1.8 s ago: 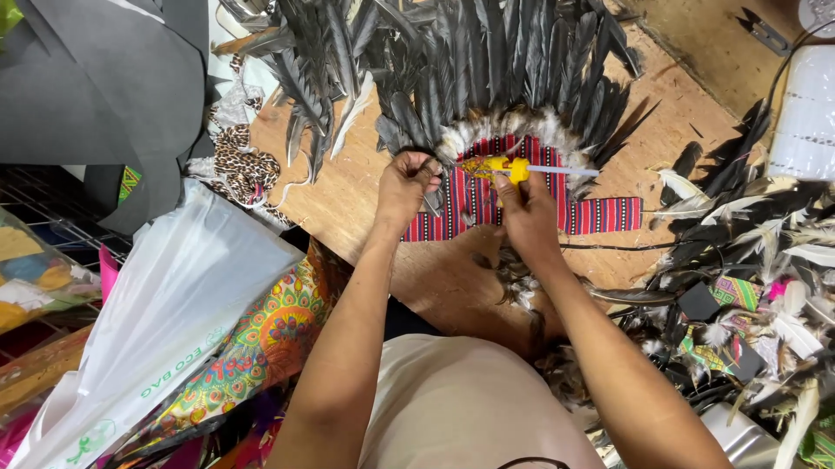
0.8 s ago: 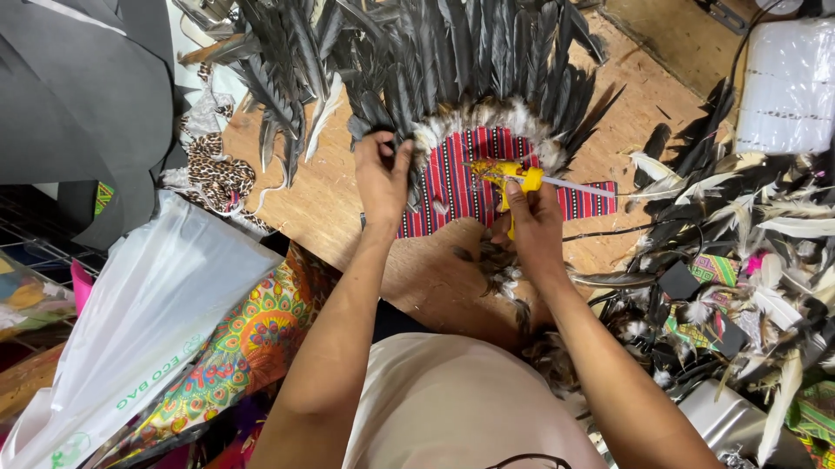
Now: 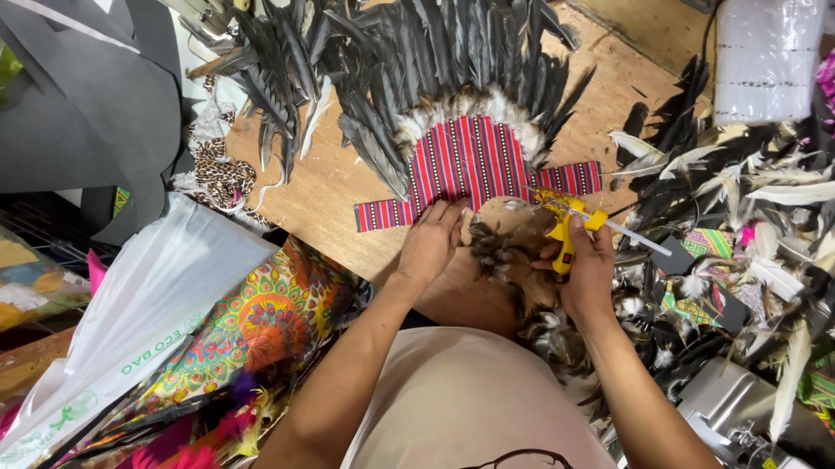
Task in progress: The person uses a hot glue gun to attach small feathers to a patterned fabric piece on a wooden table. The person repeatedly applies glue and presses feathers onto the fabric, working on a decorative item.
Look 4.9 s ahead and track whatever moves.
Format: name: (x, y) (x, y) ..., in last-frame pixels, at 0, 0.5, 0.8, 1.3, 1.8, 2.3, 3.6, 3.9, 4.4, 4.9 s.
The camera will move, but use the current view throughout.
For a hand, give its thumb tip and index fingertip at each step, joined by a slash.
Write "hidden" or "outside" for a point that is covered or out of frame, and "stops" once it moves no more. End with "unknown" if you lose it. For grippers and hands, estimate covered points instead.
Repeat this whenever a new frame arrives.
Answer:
yellow hot glue gun: (571, 219) (583, 241) (559, 228) (573, 232) (591, 239) (554, 243) (562, 242) (534, 232) (460, 158) (447, 148)
small brown and white feather: hidden (480, 221) (497, 240) (484, 244) (476, 231) (487, 244) (492, 250) (448, 223) (386, 162) (393, 152)
left hand: (458, 224)/(468, 205) (485, 227)/(484, 222) (497, 237)/(492, 230) (480, 230)/(489, 242) (473, 249)/(451, 245) (483, 243)/(477, 234) (493, 244)/(487, 239) (449, 219)/(444, 215) (386, 155)/(385, 157) (396, 154)/(394, 157)
right hand: (580, 218)/(572, 217) (598, 242)/(582, 240) (581, 227)/(550, 222) (591, 240)/(578, 226) (603, 249)/(598, 237) (572, 249)/(553, 242) (583, 249)/(559, 236) (549, 236)/(536, 234) (456, 164)/(466, 168) (436, 160)/(450, 165)

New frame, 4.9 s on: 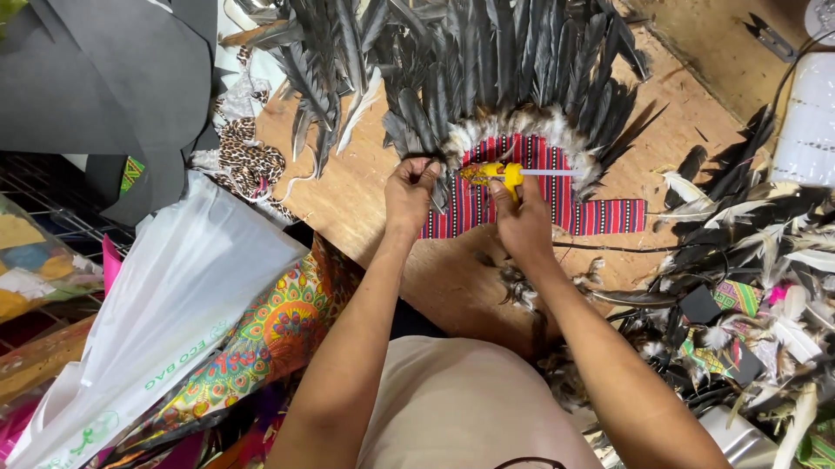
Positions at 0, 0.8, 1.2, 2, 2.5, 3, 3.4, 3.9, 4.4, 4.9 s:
yellow hot glue gun: (500, 175) (526, 208) (554, 228) (692, 320) (701, 341) (640, 310) (642, 304) (618, 294) (640, 310) (645, 305)
small fluffy white and brown feather: hidden hidden hidden hidden hidden (573, 321) (549, 303) (549, 303) (579, 314) (576, 312)
left hand: (439, 167)/(435, 170) (454, 166)/(443, 163) (455, 167)/(446, 164) (527, 296)/(529, 290) (570, 317)/(573, 308) (566, 332)/(566, 314) (541, 305)/(536, 306) (545, 307)/(540, 306) (570, 321)/(565, 305) (577, 325)/(553, 289)
right hand: (488, 186)/(499, 192) (526, 211)/(526, 223) (556, 236)/(555, 234) (706, 326)/(689, 325) (712, 354)/(693, 342) (662, 327)/(636, 304) (664, 317)/(639, 298) (637, 305)/(618, 288) (674, 319)/(626, 307) (675, 314)/(629, 303)

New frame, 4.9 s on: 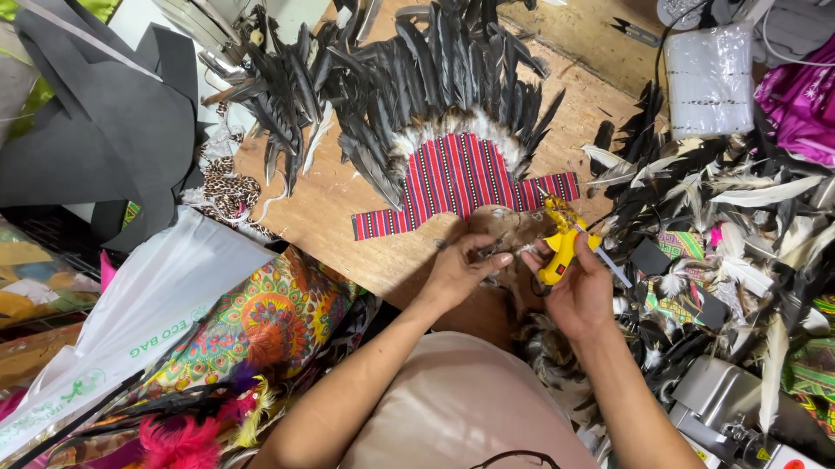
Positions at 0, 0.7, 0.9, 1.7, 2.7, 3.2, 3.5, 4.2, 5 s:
yellow hot glue gun: (566, 231) (558, 227) (565, 225) (485, 190) (428, 163) (426, 163) (430, 167) (482, 198) (618, 300)
small fluffy white and brown feather: (514, 253) (507, 251) (511, 246) (447, 211) (389, 175) (398, 174) (394, 173) (396, 169) hidden
left hand: (515, 261)/(497, 244) (501, 254)/(500, 255) (509, 264)/(495, 232) (443, 204)/(443, 206) (392, 174)/(387, 175) (398, 177)/(391, 174) (398, 179)/(392, 172) (397, 170)/(388, 171) (450, 260)/(448, 244)
right hand: (588, 229)/(556, 235) (579, 225)/(544, 230) (590, 225)/(554, 227) (502, 184)/(479, 193) (421, 171)/(434, 180) (418, 169)/(432, 180) (419, 172)/(433, 187) (478, 200)/(484, 217) (626, 307)/(618, 304)

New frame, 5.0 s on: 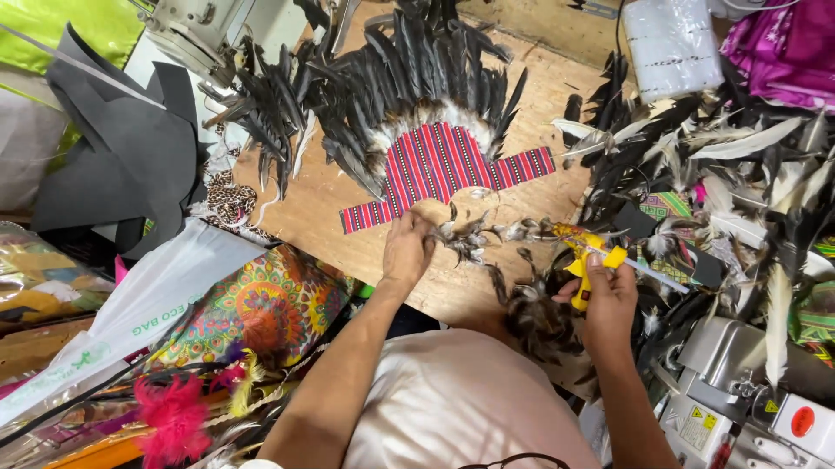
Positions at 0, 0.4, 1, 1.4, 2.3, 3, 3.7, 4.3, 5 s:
yellow hot glue gun: (591, 253) (541, 239) (497, 199) (498, 191) (412, 156) (390, 148) (407, 150) (391, 153) (389, 148)
small brown feather: (440, 231) (444, 220) (447, 221) (455, 222) (373, 191) (366, 174) (367, 160) (367, 175) (374, 167)
left hand: (435, 241)/(433, 227) (440, 224)/(441, 218) (444, 220)/(446, 218) (459, 221)/(458, 213) (378, 187)/(372, 185) (362, 172)/(364, 174) (357, 159)/(360, 157) (364, 176)/(362, 175) (372, 169)/(370, 169)
right hand: (597, 257)/(594, 258) (556, 239)/(542, 238) (512, 196)/(494, 197) (516, 190)/(491, 195) (410, 155)/(417, 163) (385, 152)/(396, 161) (406, 152)/(413, 159) (387, 156)/(396, 165) (384, 151)/(395, 162)

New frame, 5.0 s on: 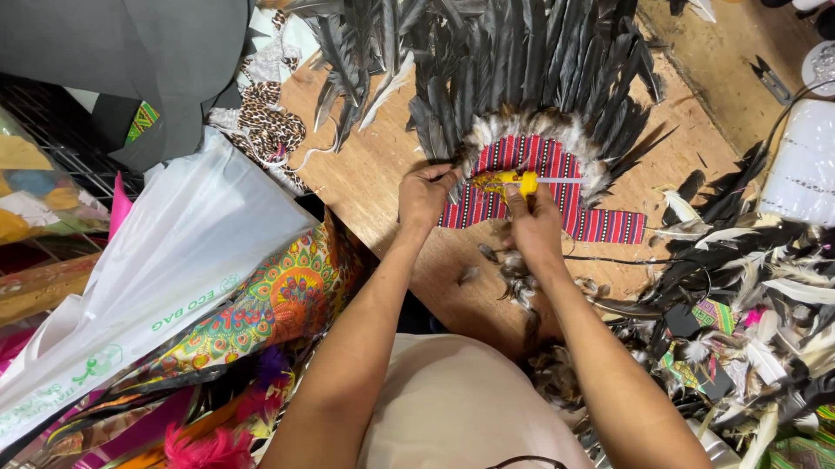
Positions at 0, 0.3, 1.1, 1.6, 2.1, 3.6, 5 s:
yellow hot glue gun: (513, 184) (524, 196) (565, 221) (569, 243) (583, 265) (597, 280) (714, 346)
left hand: (461, 174)/(456, 169) (466, 175)/(460, 169) (435, 172)/(461, 170) (500, 221)/(517, 219) (556, 285)/(543, 275) (476, 233)/(481, 237) (542, 334)/(539, 331)
right hand: (508, 188)/(509, 199) (519, 200)/(518, 210) (584, 220)/(561, 215) (592, 251)/(575, 225) (605, 278)/(591, 249) (606, 279)/(592, 283) (671, 364)/(661, 353)

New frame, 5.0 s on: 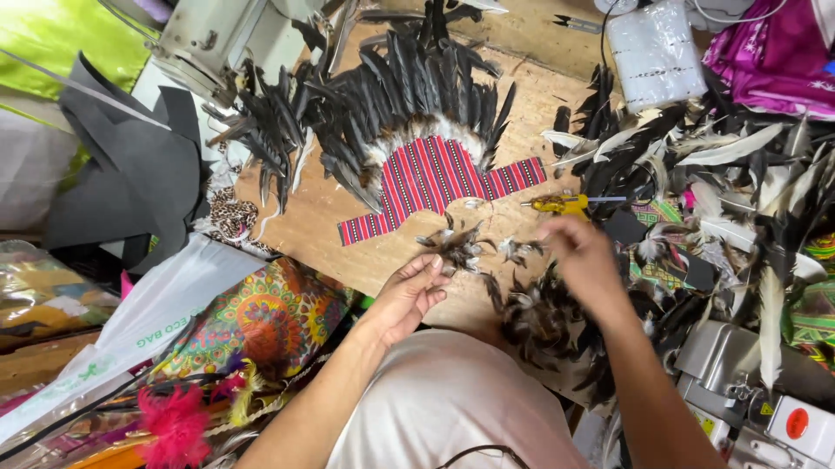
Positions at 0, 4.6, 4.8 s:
left hand: (440, 261)/(442, 262) (558, 250)/(626, 297) (565, 255)/(628, 284)
right hand: (546, 238)/(533, 233) (624, 283)/(590, 284) (626, 290)/(612, 292)

